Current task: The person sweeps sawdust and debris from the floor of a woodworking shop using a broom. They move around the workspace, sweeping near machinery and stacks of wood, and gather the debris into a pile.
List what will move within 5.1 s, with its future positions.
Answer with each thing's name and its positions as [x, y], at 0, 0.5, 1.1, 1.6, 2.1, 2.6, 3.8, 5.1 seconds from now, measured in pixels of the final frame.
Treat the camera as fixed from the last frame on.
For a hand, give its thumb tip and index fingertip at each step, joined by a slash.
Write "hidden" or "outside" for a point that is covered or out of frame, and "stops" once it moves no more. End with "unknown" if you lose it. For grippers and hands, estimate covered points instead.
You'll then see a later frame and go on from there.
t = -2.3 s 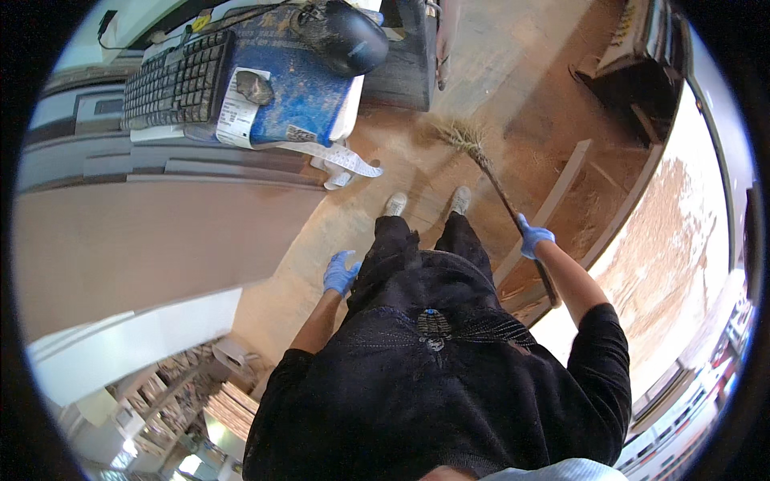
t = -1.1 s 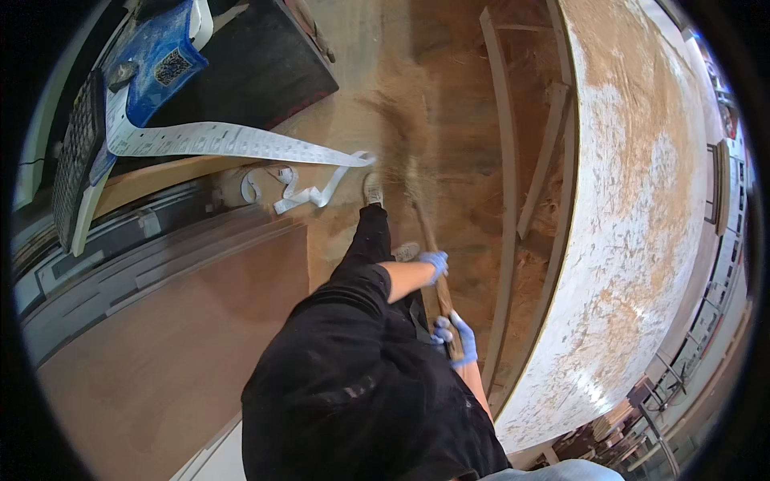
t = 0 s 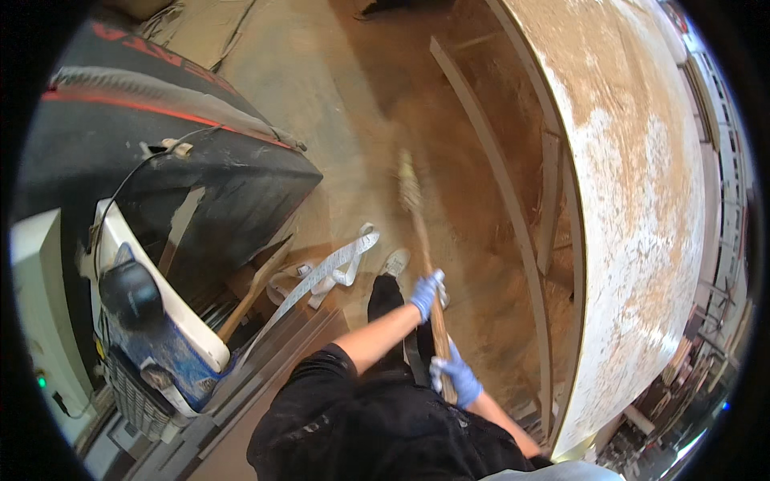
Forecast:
wooden-handled straw broom: [425, 250] [472, 245] [467, 342] [466, 330] [481, 407] [445, 456] [467, 453] [525, 454]
left hand: [441, 270]/[440, 281] [480, 234]/[478, 241] [463, 304]/[464, 315] [464, 345]/[455, 349] [467, 414]/[456, 418] [453, 363]/[452, 352] [519, 415]/[522, 408] [580, 437]/[588, 432]
right hand: [435, 359]/[439, 331] [471, 296]/[472, 288] [477, 377]/[481, 360] [443, 419]/[454, 398] [452, 449]/[450, 439] [435, 461]/[432, 462] [449, 462]/[449, 455] [528, 458]/[528, 451]

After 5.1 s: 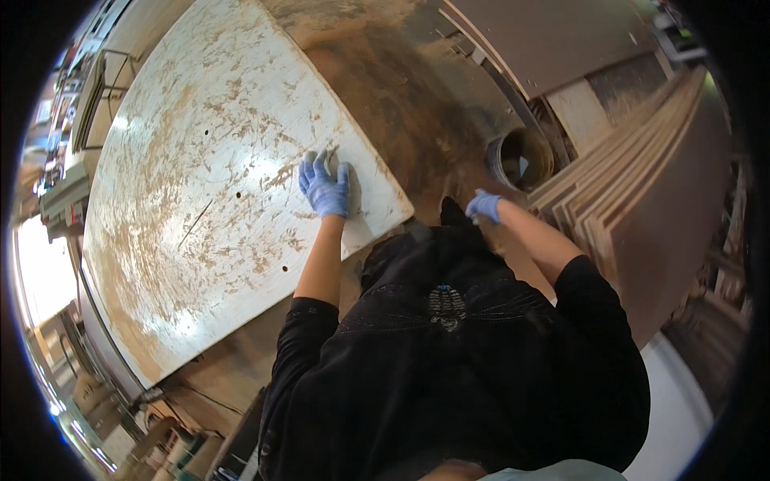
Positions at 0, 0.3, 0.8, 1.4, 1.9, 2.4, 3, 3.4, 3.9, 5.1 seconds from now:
wooden-handled straw broom: [474, 214] [480, 153] [444, 98] outside [353, 6] outside outside outside outside outside
left hand: [345, 165]/[325, 152] [341, 168]/[322, 156] [334, 165]/[315, 156] [294, 43]/[262, 41] [297, 48]/[263, 48] [260, 4]/[238, 10] outside outside outside outside
right hand: [475, 213]/[481, 192] [501, 178]/[497, 159] [470, 114]/[468, 105] outside [384, 0]/[377, 6] outside outside outside outside outside

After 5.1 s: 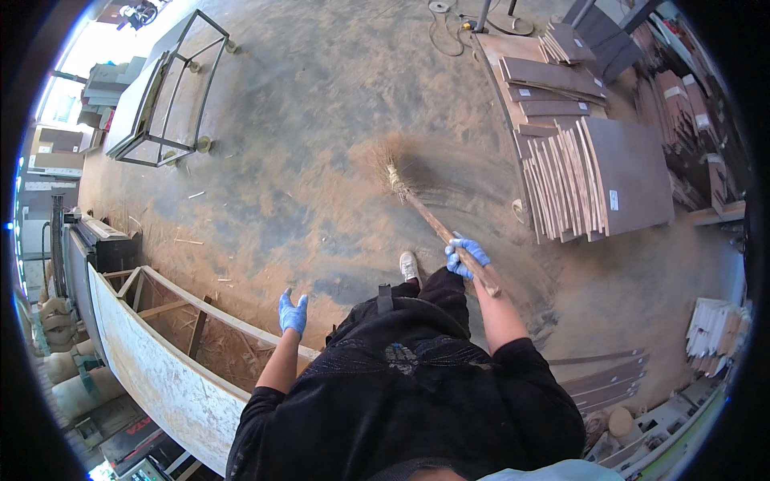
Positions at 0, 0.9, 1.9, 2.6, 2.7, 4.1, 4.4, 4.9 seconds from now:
wooden-handled straw broom: [430, 218] [408, 116] [374, 73] [417, 8] [410, 16] [295, 67] [305, 63] [294, 148]
left hand: [306, 298]/[289, 291] [359, 256]/[338, 261] [291, 192]/[277, 202] [339, 101]/[322, 115] [343, 94]/[326, 109] [385, 145]/[378, 170] [415, 209]/[419, 233] [370, 224]/[375, 248]
right hand: [453, 241]/[451, 232] [430, 118]/[428, 120] [394, 70]/[394, 74] [418, 17]/[425, 19] [416, 23]/[423, 23] [308, 57]/[311, 56] [317, 59]/[319, 59] [293, 164]/[297, 166]

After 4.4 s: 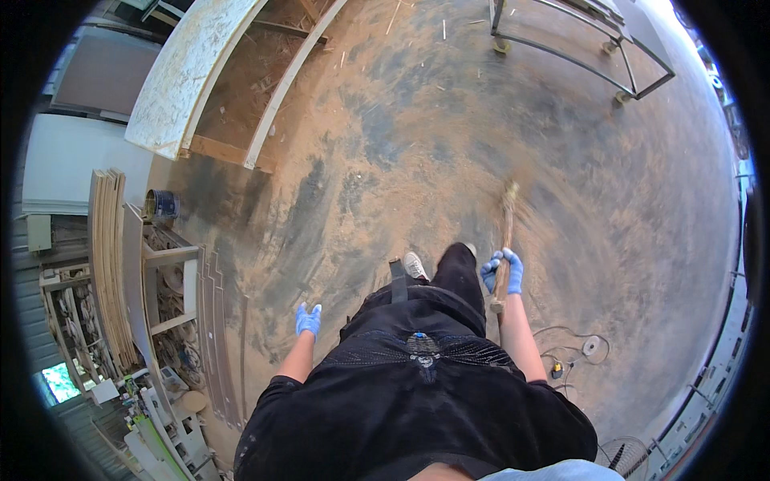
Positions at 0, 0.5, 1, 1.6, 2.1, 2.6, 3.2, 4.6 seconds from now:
wooden-handled straw broom: [508, 231] [422, 183] [383, 159] [356, 225] [305, 192] [310, 291] [239, 195] [294, 159]
left hand: [320, 305]/[304, 302] [308, 267]/[293, 265] [252, 228]/[242, 223] [234, 249]/[227, 242] [235, 249]/[228, 243] [209, 234]/[205, 226] [195, 235]/[193, 225] [192, 158]/[181, 147]
right hand: [506, 248]/[503, 252] [401, 181]/[403, 182] [390, 176]/[386, 182] [333, 226]/[340, 228] [308, 214]/[312, 213] [307, 290]/[304, 294] [239, 215]/[243, 217] [284, 175]/[298, 172]

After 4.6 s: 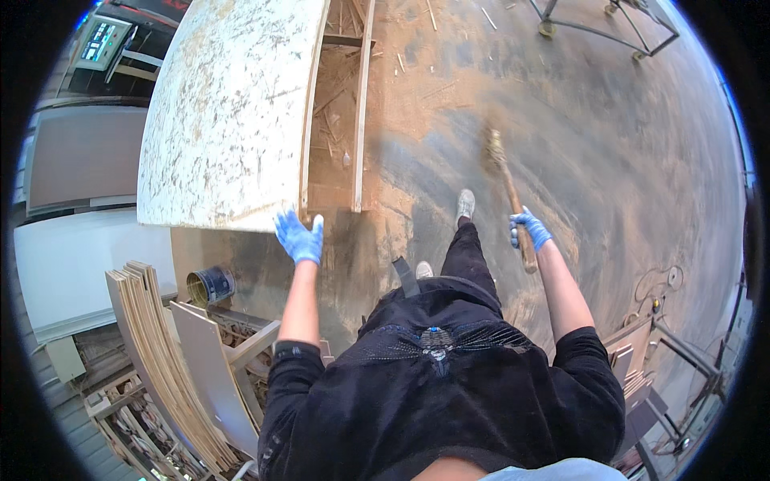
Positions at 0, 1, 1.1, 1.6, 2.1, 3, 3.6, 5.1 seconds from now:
wooden-handled straw broom: [511, 192] [528, 101] [530, 97] [430, 50] [577, 63] outside outside outside
left hand: [320, 221]/[289, 208] [324, 191]/[283, 180] [326, 189]/[285, 177] [328, 102]/[292, 88] [395, 58]/[368, 41] outside [366, 4]/[337, 0] outside
right hand: [512, 214]/[514, 207] [538, 132]/[544, 129] [524, 113]/[524, 117] [452, 62]/[448, 65] [575, 74]/[573, 78] outside outside outside

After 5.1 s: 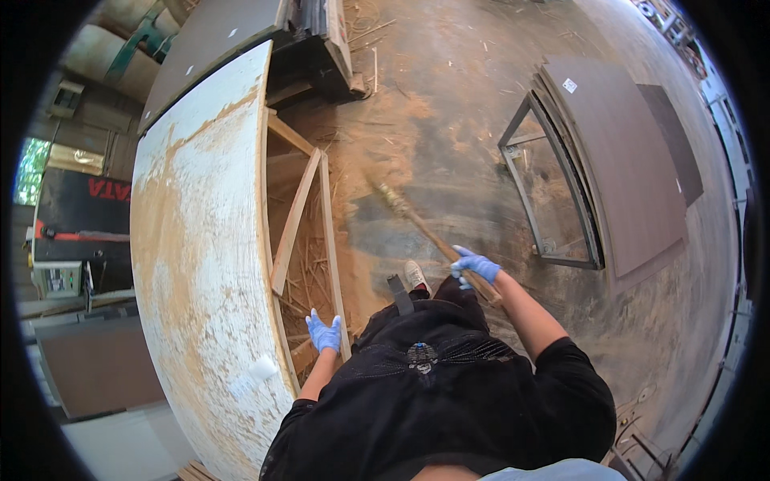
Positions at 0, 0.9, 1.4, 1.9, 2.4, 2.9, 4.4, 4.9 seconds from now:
wooden-handled straw broom: [430, 234] [454, 100] [505, 32] [561, 58] [583, 36] [621, 41] [625, 43] [632, 33]
left hand: [338, 319]/[311, 310] [389, 155]/[360, 148] [373, 124]/[348, 129] [438, 11]/[422, 5] [501, 11]/[490, 4] [535, 0]/outside [572, 2]/outside [585, 8]/[573, 2]
right hand: [455, 265]/[454, 248] [482, 112]/[471, 115] [511, 43]/[511, 46] [554, 56]/[554, 55] [585, 41]/[585, 41] [620, 43]/[620, 43] [622, 42]/[624, 49] [642, 39]/[640, 44]

